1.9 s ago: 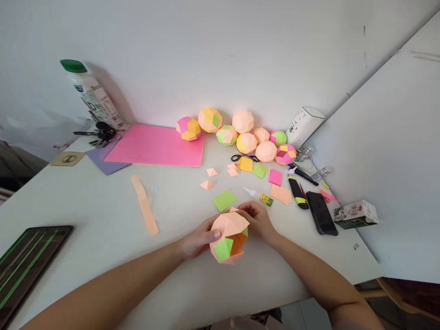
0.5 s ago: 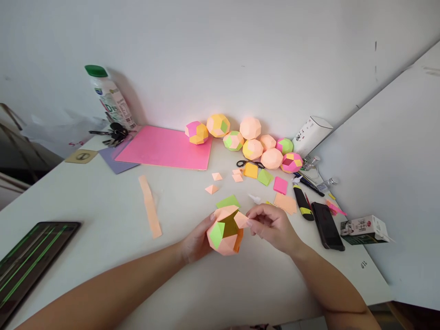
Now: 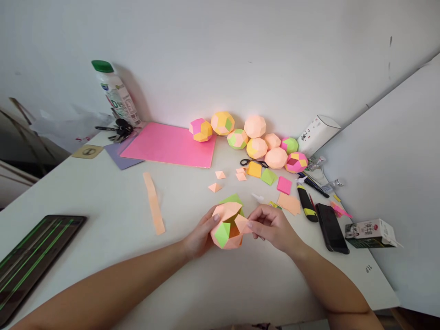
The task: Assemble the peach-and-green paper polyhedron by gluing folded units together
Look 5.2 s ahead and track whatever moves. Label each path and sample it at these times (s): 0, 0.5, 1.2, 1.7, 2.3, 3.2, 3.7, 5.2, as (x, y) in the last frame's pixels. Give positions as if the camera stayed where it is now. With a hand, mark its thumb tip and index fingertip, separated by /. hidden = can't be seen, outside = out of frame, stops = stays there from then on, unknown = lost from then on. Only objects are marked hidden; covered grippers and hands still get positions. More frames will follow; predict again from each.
peach-and-green open paper polyhedron: (227, 226) (229, 229) (230, 231) (230, 232) (230, 233) (232, 234) (232, 228) (233, 226)
folded peach paper unit: (242, 224) (240, 229) (241, 233) (240, 233) (239, 234) (240, 231) (237, 217) (236, 216)
left hand: (222, 213)/(236, 208) (224, 215)/(236, 212) (226, 218)/(237, 214) (227, 218)/(237, 215) (227, 222)/(237, 215) (229, 224)/(238, 214) (223, 214)/(238, 209) (225, 222)/(231, 210)
right hand: (246, 223)/(253, 226) (245, 228)/(252, 230) (244, 231)/(251, 233) (244, 232)/(252, 234) (242, 230)/(250, 232) (243, 225)/(250, 227) (246, 218)/(246, 214) (242, 228)/(243, 230)

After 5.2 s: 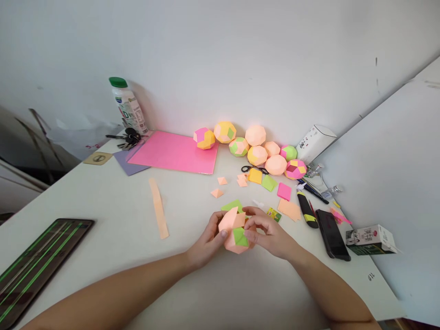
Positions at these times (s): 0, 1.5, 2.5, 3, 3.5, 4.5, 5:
peach-and-green open paper polyhedron: (235, 230) (243, 237) (244, 238) (242, 239) (243, 239) (242, 242) (242, 243)
folded peach paper unit: (238, 220) (239, 241) (243, 242) (239, 237) (235, 229) stops
left hand: (227, 226)/(233, 215) (237, 250)/(232, 243) (239, 249)/(239, 250) (238, 240)/(235, 246) (234, 228)/(234, 241) (234, 230)/(228, 245) (233, 230)/(227, 244)
right hand: (244, 232)/(244, 234) (251, 252)/(246, 229) (250, 251)/(255, 248) (246, 245)/(240, 238) (244, 238)/(245, 236) (245, 241)/(239, 229) (247, 241)/(244, 240)

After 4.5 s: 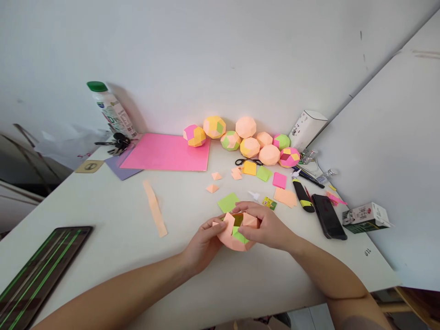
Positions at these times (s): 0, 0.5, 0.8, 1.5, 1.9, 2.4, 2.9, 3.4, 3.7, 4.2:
right hand: (239, 230)/(233, 219) (241, 230)/(237, 229) (241, 230)/(237, 229) (243, 228)/(237, 226) (243, 228)/(238, 226) (243, 230)/(237, 231) stops

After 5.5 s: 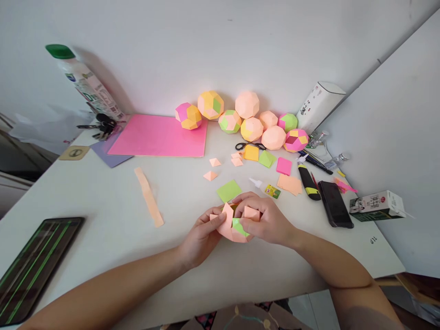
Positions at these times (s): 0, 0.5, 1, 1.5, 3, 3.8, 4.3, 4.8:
peach-and-green open paper polyhedron: (236, 223) (236, 223) (235, 224) (235, 224) (239, 226) (239, 234) (239, 230) (236, 224)
black-handled scissors: (250, 145) (250, 145) (250, 145) (250, 145) (250, 145) (247, 146) (269, 154) (264, 209)
right hand: (243, 222)/(238, 222) (244, 221)/(239, 225) (242, 222)/(239, 224) (242, 223)/(238, 225) (260, 176)/(261, 177) (250, 153)/(253, 148) (281, 168)/(273, 163) (263, 227)/(258, 206)

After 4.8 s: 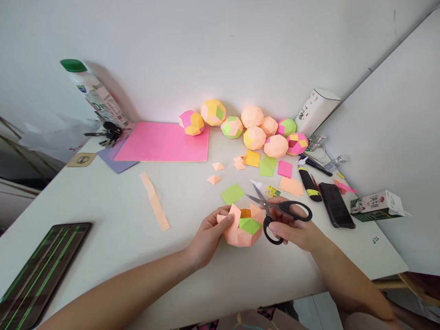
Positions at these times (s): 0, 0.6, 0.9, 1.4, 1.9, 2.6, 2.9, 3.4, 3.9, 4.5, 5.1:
peach-and-green open paper polyhedron: (242, 225) (241, 224) (241, 224) (241, 225) (241, 228) (242, 228) (242, 227) (241, 226) (243, 231) (246, 236) (246, 237)
folded peach paper unit: (234, 214) (234, 212) (233, 212) (235, 214) (236, 216) (237, 216) (237, 216) (235, 214) (239, 218) (242, 224) (241, 225)
black-handled scissors: (269, 209) (264, 219) (265, 218) (264, 221) (263, 226) (263, 225) (265, 223) (278, 208) (263, 202) stops
left hand: (234, 212)/(237, 219) (232, 210)/(230, 222) (232, 210)/(231, 223) (234, 213)/(230, 226) (234, 214)/(232, 226) (235, 215)/(232, 226) (235, 215)/(233, 226) (234, 213)/(227, 228) (238, 218)/(236, 227) (241, 222)/(236, 234) (240, 223)/(233, 236)
right hand: (268, 227)/(262, 207) (265, 220)/(265, 226) (266, 220)/(268, 227) (263, 222)/(266, 228) (261, 227)/(264, 234) (263, 226)/(267, 231) (263, 224)/(267, 231) (276, 207)/(280, 216) (271, 208)/(262, 206) (250, 239)/(253, 241) (253, 239)/(259, 241)

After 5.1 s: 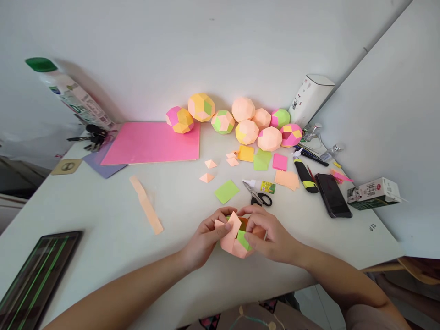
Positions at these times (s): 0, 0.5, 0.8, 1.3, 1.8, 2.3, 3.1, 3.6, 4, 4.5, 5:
right hand: (247, 236)/(253, 239) (246, 238)/(252, 241) (246, 239)/(248, 241) (247, 237)/(248, 240) (247, 238)/(241, 240) (247, 237)/(241, 239) (246, 236)/(243, 237) (247, 235)/(244, 233) (245, 234)/(242, 231) (247, 233)/(242, 231) (248, 226)/(242, 234)

